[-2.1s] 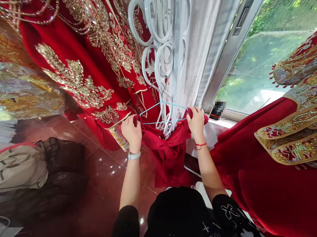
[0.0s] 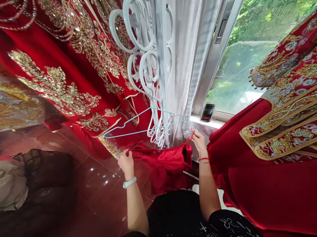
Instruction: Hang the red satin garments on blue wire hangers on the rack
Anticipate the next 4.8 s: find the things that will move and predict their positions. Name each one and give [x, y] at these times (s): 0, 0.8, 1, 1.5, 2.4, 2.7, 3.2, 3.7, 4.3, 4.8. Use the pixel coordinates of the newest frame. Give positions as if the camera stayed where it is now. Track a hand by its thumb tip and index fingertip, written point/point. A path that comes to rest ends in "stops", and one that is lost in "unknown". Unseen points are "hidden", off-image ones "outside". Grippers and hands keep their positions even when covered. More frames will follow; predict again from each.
red satin dress: [166, 165] [166, 158] [166, 160] [164, 164] [166, 164] [167, 162] [167, 165] [163, 162] [162, 165] [165, 161]
left hand: [129, 151]/[131, 150] [132, 153]/[130, 150] [133, 154]/[128, 151] [125, 159]/[125, 155] [130, 131]/[118, 112] [137, 152]/[135, 143] [136, 171]/[134, 170] [119, 148]/[109, 142] [135, 136]/[124, 120] [126, 148]/[121, 139]
right hand: [190, 133]/[189, 132] [173, 120]/[172, 118] [170, 123]/[170, 126] [174, 119]/[172, 115] [180, 115]/[175, 109] [150, 131]/[144, 126] [135, 137]/[131, 137] [138, 138]/[134, 141] [140, 138]/[134, 140] [169, 131]/[166, 127]

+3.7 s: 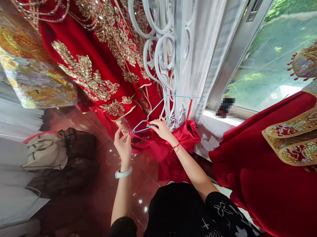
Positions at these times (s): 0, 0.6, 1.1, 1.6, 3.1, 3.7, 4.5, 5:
red satin dress: [171, 151] [169, 154] [173, 151] [174, 149] [174, 148] [169, 149] [172, 148] [177, 146]
left hand: [132, 133]/[124, 127] [146, 123]/[137, 107] [138, 134]/[134, 125] [148, 113]/[150, 112] [141, 131]/[130, 118] [135, 125]/[134, 122] [166, 120]/[167, 115] [195, 115]/[193, 116]
right hand: [149, 126]/[146, 128] [150, 127]/[146, 127] [179, 123]/[177, 119] [210, 127]/[208, 131] [150, 123]/[147, 115] [147, 123]/[146, 123] [205, 119]/[205, 115] [216, 113]/[216, 114]

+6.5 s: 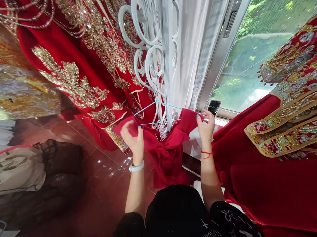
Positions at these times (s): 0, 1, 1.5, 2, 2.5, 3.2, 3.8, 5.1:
red satin dress: [164, 151] [163, 147] [165, 161] [168, 158] [169, 153] [170, 154] [165, 155] [166, 155]
left hand: [141, 127]/[135, 121] [116, 125]/[117, 119] [131, 141]/[133, 137] [128, 143]/[129, 140] [134, 144]/[135, 142] [134, 144]/[136, 147] [126, 123]/[127, 122] [135, 127]/[135, 122]
right hand: [196, 117]/[198, 111] [198, 109]/[193, 103] [196, 131]/[194, 136] [194, 125]/[194, 122] [194, 118]/[195, 115] [196, 120]/[198, 117] [197, 120]/[199, 117] [180, 116]/[177, 112]

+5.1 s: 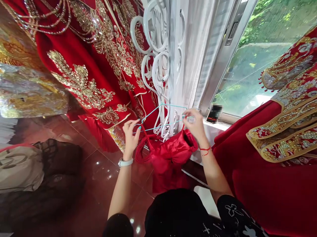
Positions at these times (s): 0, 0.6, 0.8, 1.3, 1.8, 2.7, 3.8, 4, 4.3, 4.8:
red satin dress: [168, 158] [166, 160] [165, 161] [164, 160] [165, 159] [169, 154] [174, 154] [172, 154] [170, 152] [166, 154]
left hand: [138, 129]/[138, 124] [135, 156]/[136, 155] [135, 150]/[137, 147] [125, 146]/[127, 141] [142, 130]/[143, 124] [143, 123]/[144, 124] [145, 124]/[146, 124] [145, 123]/[145, 124] [140, 134]/[131, 123] [132, 137]/[130, 134]
right hand: [183, 120]/[180, 115] [144, 132]/[142, 132] [145, 131]/[143, 133] [146, 133]/[144, 134] [147, 133]/[145, 135] [201, 136]/[200, 138] [195, 115]/[193, 114] [192, 118]/[191, 107] [174, 120]/[171, 112] [141, 130]/[141, 130]

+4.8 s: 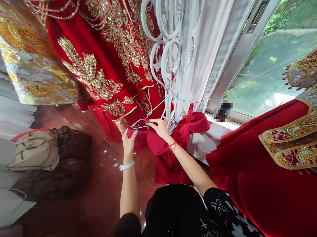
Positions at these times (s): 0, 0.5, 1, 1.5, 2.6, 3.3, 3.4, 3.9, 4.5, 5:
red satin dress: [169, 149] [173, 150] [175, 149] [175, 147] [176, 148] [178, 149] [179, 148] [185, 147] [186, 152] [176, 151]
left hand: [137, 130]/[135, 127] [151, 121]/[149, 118] [151, 117]/[150, 116] [149, 116]/[148, 115] [151, 118]/[150, 117] [186, 117]/[188, 112] [192, 111]/[193, 108] [191, 110]/[192, 108] [193, 118]/[193, 117] [162, 127]/[161, 120]
right hand: [147, 123]/[146, 123] [157, 122]/[152, 119] [212, 131]/[209, 123] [219, 121]/[212, 121] [201, 106]/[196, 98] [197, 114]/[201, 119] [197, 113]/[200, 119] [194, 115]/[193, 118] [206, 143]/[202, 142] [206, 140]/[203, 137]

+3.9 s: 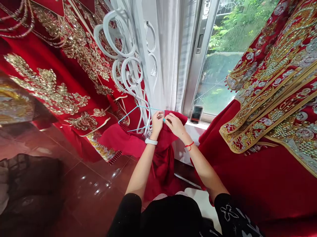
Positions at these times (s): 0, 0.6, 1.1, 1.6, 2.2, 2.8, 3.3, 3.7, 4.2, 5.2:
red satin dress: [160, 151] [163, 157] [152, 158] [148, 156] [147, 156] [149, 155] [149, 150] [150, 161] [153, 163] [152, 160]
blue wire hanger: [142, 117] [140, 117] [141, 118] [141, 116] [142, 117] [143, 117] [142, 117] [144, 115] [144, 115] [132, 119]
left hand: [164, 116]/[164, 114] [166, 123]/[166, 122] [135, 135]/[133, 129] [119, 126]/[119, 121] [115, 129]/[114, 121] [116, 129]/[115, 125] unknown
right hand: [165, 120]/[165, 123] [182, 145]/[179, 144] [181, 142]/[178, 140] [166, 119]/[168, 112] [167, 118]/[168, 113] [169, 116]/[168, 112] [180, 112]/[174, 108] [181, 129]/[180, 128] [182, 134]/[181, 137] [160, 124]/[160, 121]

